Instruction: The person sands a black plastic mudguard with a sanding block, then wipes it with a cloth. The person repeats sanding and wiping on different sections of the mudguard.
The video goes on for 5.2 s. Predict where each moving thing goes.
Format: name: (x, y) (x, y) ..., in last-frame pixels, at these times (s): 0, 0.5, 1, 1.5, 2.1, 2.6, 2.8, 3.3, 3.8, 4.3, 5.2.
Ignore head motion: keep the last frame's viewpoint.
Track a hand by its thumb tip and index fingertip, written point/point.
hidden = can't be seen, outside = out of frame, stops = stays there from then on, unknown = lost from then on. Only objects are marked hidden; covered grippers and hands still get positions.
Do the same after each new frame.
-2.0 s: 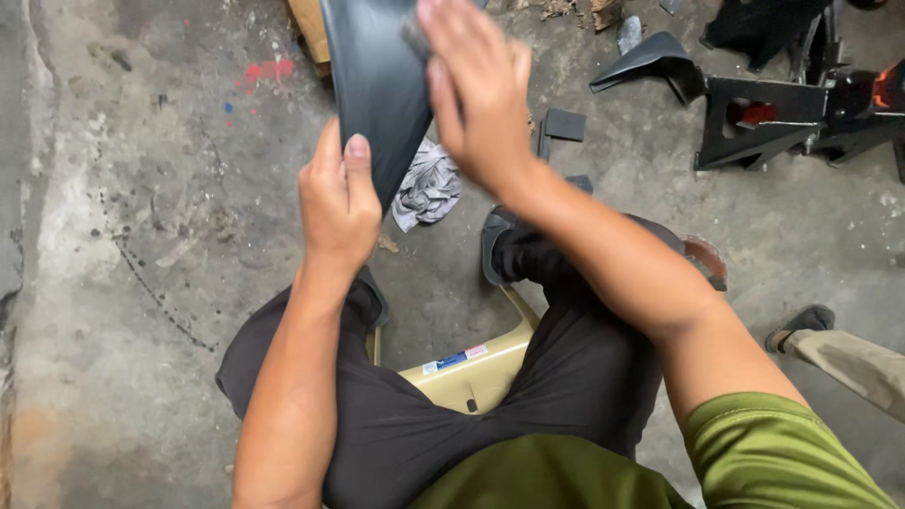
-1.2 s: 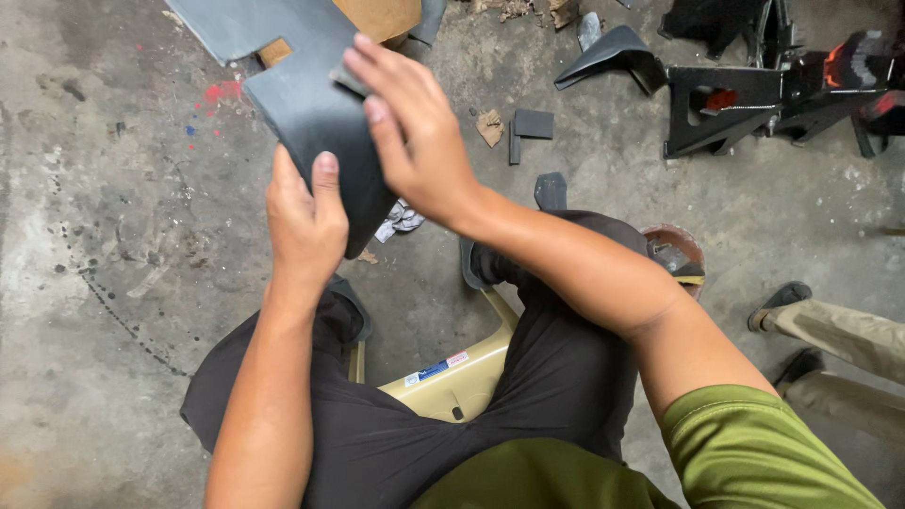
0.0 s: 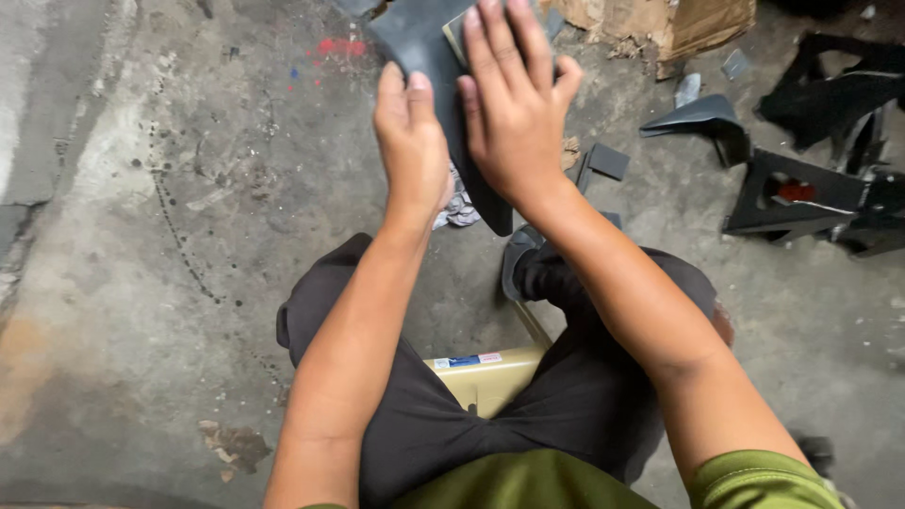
black plastic mudguard: (441, 64) (483, 53) (561, 19) (556, 64) (543, 41) (563, 81) (540, 99) (530, 141) (585, 165) (595, 198) (531, 108)
gray sanding block: (467, 40) (502, 82) (578, 110) (583, 146) (551, 139) (539, 186) (594, 84) (564, 130) (611, 190) (686, 169) (534, 190)
left hand: (404, 68)/(413, 43) (455, 77)/(453, 65) (521, 95)/(517, 61) (516, 117)/(514, 88) (507, 124)/(506, 94) (507, 137)/(504, 108) (510, 150)/(507, 124) (509, 147)/(503, 119) (518, 201)/(517, 170) (534, 219)/(524, 201) (496, 159)/(494, 138)
right hand: (461, 112)/(464, 58) (505, 119)/(514, 67) (546, 125)/(587, 52) (568, 187)/(579, 106) (572, 181)/(570, 90) (550, 215)/(546, 134) (577, 119)/(602, 37) (564, 182)/(578, 99) (581, 210)/(636, 156) (634, 249)/(694, 167) (536, 229)/(527, 155)

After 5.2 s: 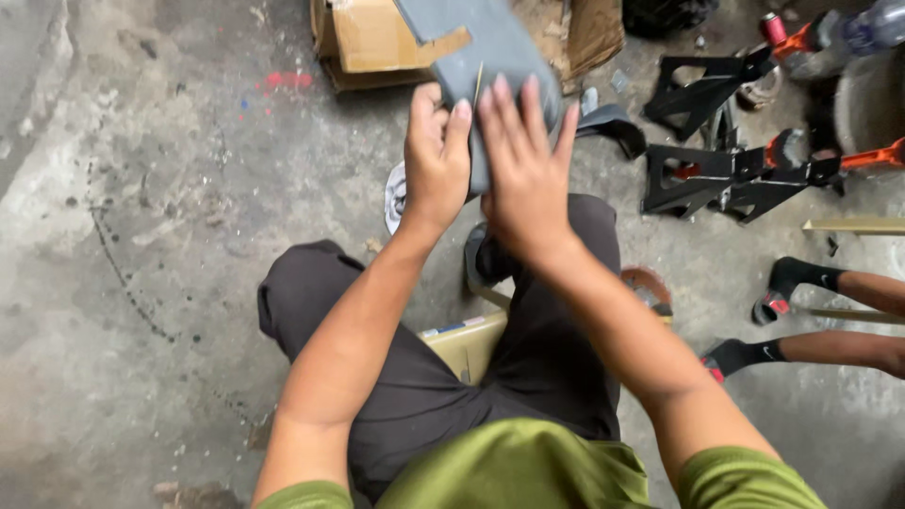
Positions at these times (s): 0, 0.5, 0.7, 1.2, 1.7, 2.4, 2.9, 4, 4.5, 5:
black plastic mudguard: (481, 64) (436, 76) (450, 57) (448, 76) (442, 64) (440, 151) (433, 71) (398, 88) (397, 87) (350, 148)
gray sanding block: (492, 127) (503, 103) (510, 151) (462, 170) (441, 185) (431, 159) (423, 140) (433, 135) (435, 181) hidden
left hand: (458, 108)/(455, 93) (423, 101)/(417, 95) (412, 82)/(407, 73) (403, 80)/(368, 30) (393, 65)/(448, 40) (407, 75)/(464, 58) (373, 71)/(419, 48) (340, 71)/(394, 45) (344, 64)/(392, 34) (277, 146)/(342, 106)
right hand: (498, 165)/(485, 95) (497, 177)/(491, 120) (500, 165)/(511, 108) (452, 181)/(478, 121) (447, 198)/(447, 116) (443, 127)/(448, 45) (419, 198)/(427, 126) (425, 189)/(441, 113) (424, 201)/(437, 131) (468, 120)/(486, 110)

